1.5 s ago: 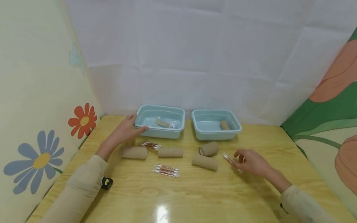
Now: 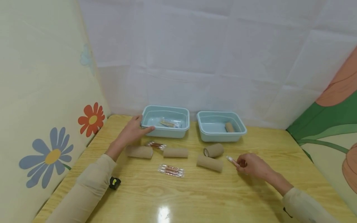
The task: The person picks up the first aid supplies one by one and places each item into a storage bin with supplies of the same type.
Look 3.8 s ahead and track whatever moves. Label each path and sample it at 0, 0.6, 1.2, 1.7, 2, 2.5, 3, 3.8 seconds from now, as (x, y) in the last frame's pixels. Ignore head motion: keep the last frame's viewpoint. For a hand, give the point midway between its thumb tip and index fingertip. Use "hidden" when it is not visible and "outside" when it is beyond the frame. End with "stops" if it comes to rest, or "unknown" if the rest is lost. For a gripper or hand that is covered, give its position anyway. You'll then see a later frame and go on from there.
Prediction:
narrow packet of red swabs: (235, 163) (238, 161) (240, 155) (233, 148) (228, 141) (218, 134) (208, 129) (188, 119)
right hand: (224, 166) (228, 163) (228, 158) (223, 152) (219, 146) (207, 137) (197, 132) (178, 122)

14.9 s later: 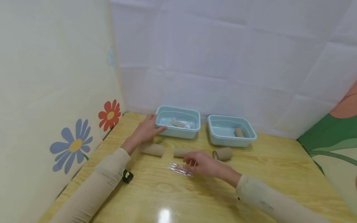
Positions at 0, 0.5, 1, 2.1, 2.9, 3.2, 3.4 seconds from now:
wide packet of red swabs: (181, 170) (181, 170) (182, 170) (185, 165) (187, 149) (187, 144) (187, 140)
right hand: (173, 165) (172, 168) (173, 171) (177, 166) (179, 151) (179, 147) (179, 142)

